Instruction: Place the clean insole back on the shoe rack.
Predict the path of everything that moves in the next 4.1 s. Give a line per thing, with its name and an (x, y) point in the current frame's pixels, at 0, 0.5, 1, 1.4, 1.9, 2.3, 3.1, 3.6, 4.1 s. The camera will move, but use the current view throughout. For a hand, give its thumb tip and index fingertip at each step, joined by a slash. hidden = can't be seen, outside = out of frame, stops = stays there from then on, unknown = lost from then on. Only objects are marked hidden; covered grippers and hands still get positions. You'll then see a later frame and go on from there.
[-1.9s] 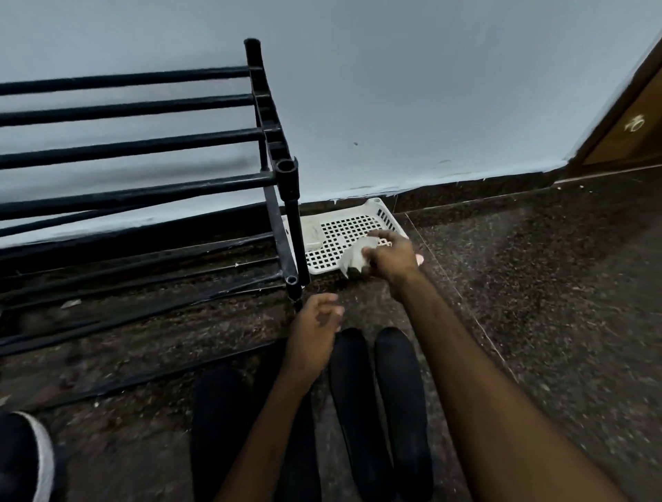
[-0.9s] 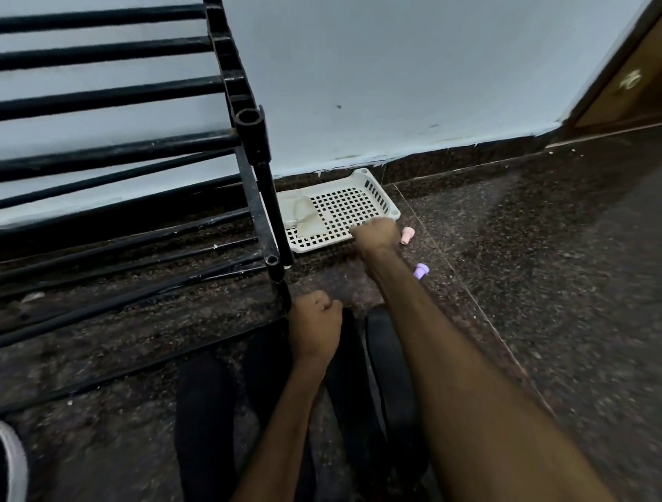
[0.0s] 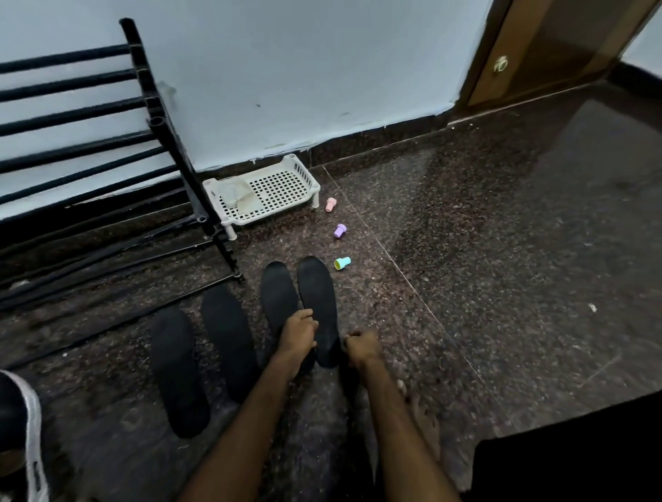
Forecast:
black insole with logo: (319, 308) (318, 306) (332, 306) (313, 261) (198, 253) (138, 262) (138, 191) (127, 190) (130, 193)
left hand: (314, 321)/(312, 313) (312, 319)/(307, 317) (314, 310)/(324, 308) (301, 278)/(306, 270) (168, 271)/(183, 262) (112, 279)/(126, 271) (124, 204)/(128, 200) (101, 221)/(107, 215) (249, 320)/(255, 317)
right hand: (345, 344)/(339, 349) (340, 331)/(334, 339) (350, 323)/(337, 325) (346, 279)/(329, 269) (223, 271)/(201, 274) (159, 276)/(143, 280) (160, 217)/(159, 218) (173, 228)/(180, 216) (315, 324)/(308, 348)

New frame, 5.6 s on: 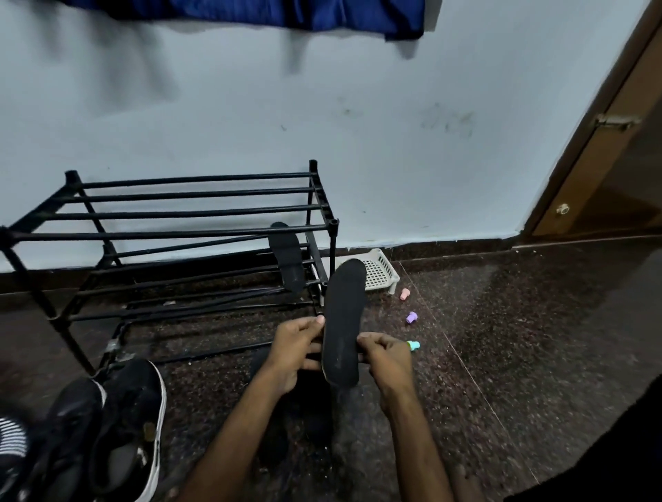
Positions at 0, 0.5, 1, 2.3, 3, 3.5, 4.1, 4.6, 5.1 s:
black insole with logo: (343, 323) (252, 287) (253, 259) (262, 260) stops
plain black insole: (317, 406) (317, 406) (317, 406) (317, 406) (317, 406) (317, 406) (317, 406) (318, 390) (232, 354)
left hand: (323, 319)/(335, 324) (236, 293)/(242, 295) (239, 264)/(240, 264) (246, 265)/(249, 269) (245, 264)/(248, 268) (232, 262)/(235, 264) (299, 394)/(297, 399) (305, 395)/(306, 399) (209, 363)/(211, 365)
right hand: (361, 340)/(354, 343) (295, 298)/(294, 300) (297, 254)/(306, 251) (303, 257)/(305, 251) (305, 259)/(307, 255) (305, 258)/(311, 253) (331, 401)/(330, 404) (341, 397)/(334, 400) (261, 362)/(252, 375)

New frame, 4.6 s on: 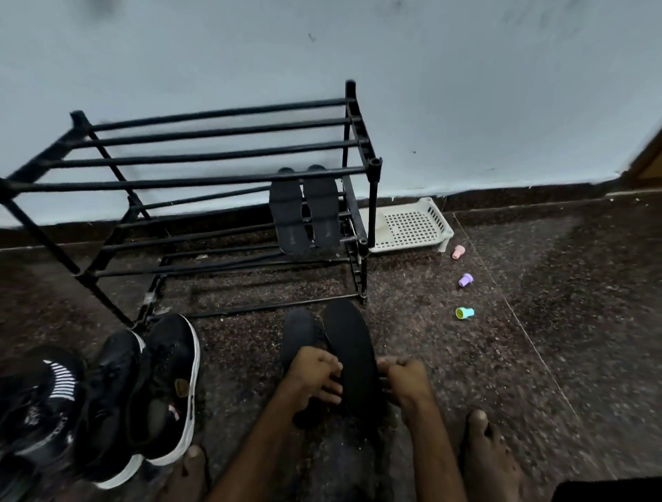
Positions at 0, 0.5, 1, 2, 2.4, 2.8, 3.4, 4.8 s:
plain black insole: (353, 357) (245, 327) (230, 234) (240, 221) (238, 222) (235, 221) stops
plain black insole: (300, 347) (300, 347) (300, 347) (300, 347) (300, 347) (300, 347) (300, 347) (168, 286)
left hand: (337, 366)/(339, 371) (221, 337)/(223, 339) (216, 239)/(219, 242) (227, 225)/(231, 228) (226, 229)/(228, 229) (216, 231)/(217, 229) (241, 326)/(244, 332) (118, 300)/(125, 306)
right hand: (378, 371)/(370, 375) (280, 342)/(269, 355) (239, 280)/(236, 275) (247, 261)/(251, 259) (244, 265)/(246, 269) (239, 264)/(240, 272) (324, 359)/(320, 365) (178, 308)/(168, 322)

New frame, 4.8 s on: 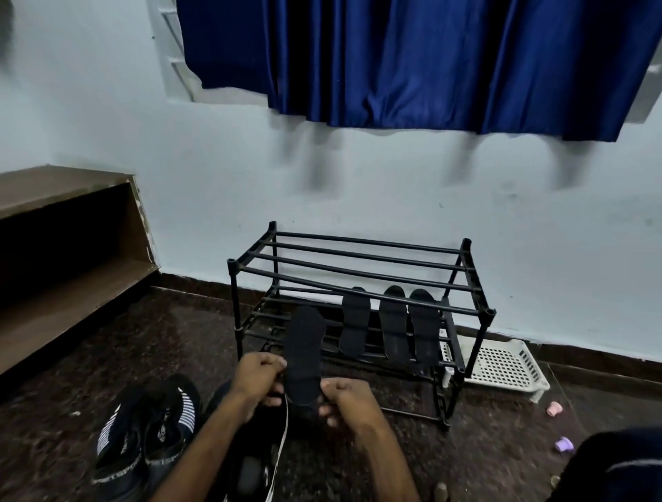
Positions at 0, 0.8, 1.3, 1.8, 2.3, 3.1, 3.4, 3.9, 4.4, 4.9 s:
plain black insole: (303, 360) (324, 317) (321, 321) (319, 319) stops
left hand: (282, 363)/(286, 369) (309, 321)/(310, 321) (305, 327)/(304, 328) (304, 324)/(304, 326) (304, 324)/(303, 326) (305, 323)/(304, 326) (304, 322)/(303, 325) (304, 321)/(303, 326) (308, 334)/(303, 331) (302, 329)/(299, 330)
right hand: (324, 384)/(313, 392) (372, 318)/(377, 331) (361, 324)/(368, 324) (358, 325)/(364, 318) (357, 325)/(366, 321) (354, 326)/(362, 319) (355, 326)/(363, 320) (354, 326)/(364, 321) (351, 340)/(365, 333) (353, 339)/(365, 333)

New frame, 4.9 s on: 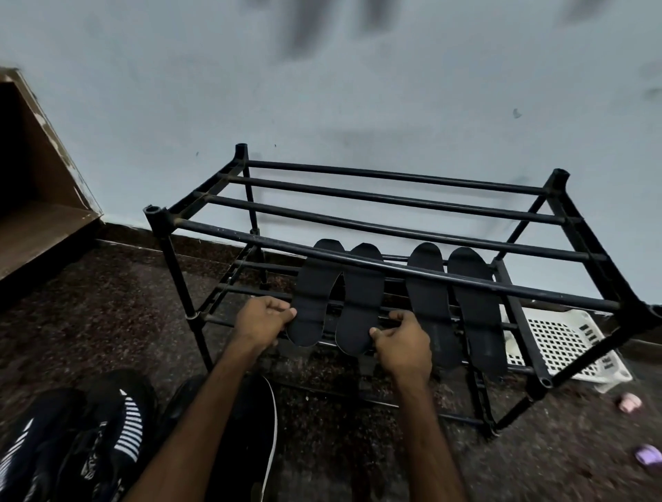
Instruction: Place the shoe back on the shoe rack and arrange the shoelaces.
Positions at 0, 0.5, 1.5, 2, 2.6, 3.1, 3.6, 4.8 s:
black sneaker with white sole: (248, 443) (248, 443) (250, 454) (228, 451) (313, 78) (520, 102) (520, 214) (534, 213)
black sneaker with white sole: (182, 402) (182, 402) (171, 483) outside outside (452, 37) (463, 184) (465, 207)
left hand: (292, 310)/(288, 311) (235, 335)/(239, 335) outside outside outside/(17, 423) (449, 256)/(494, 194) (532, 212)/(512, 214) (529, 130)/(485, 158)
right hand: (369, 327)/(388, 316) (355, 392)/(354, 396) outside outside (328, 416)/(230, 283) (580, 235)/(584, 180) (602, 250)/(572, 243) (533, 113)/(574, 154)

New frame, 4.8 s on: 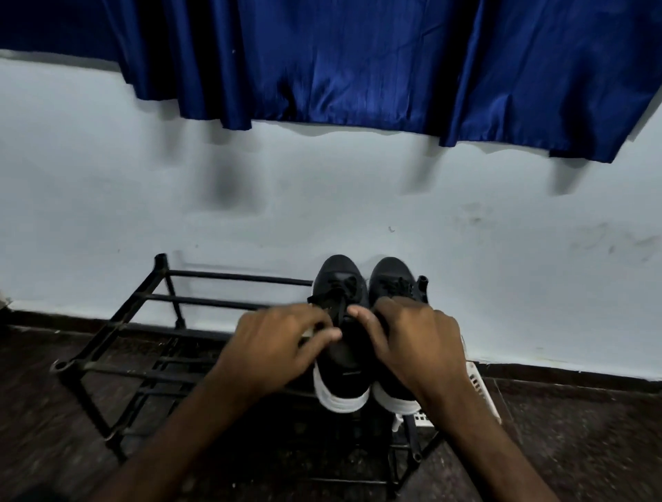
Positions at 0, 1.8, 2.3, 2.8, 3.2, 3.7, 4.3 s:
black sports shoe with white stripes: hidden hidden hidden hidden outside (46, 212) (255, 280)
black sports shoe with white stripes: hidden hidden hidden hidden outside outside (203, 276)

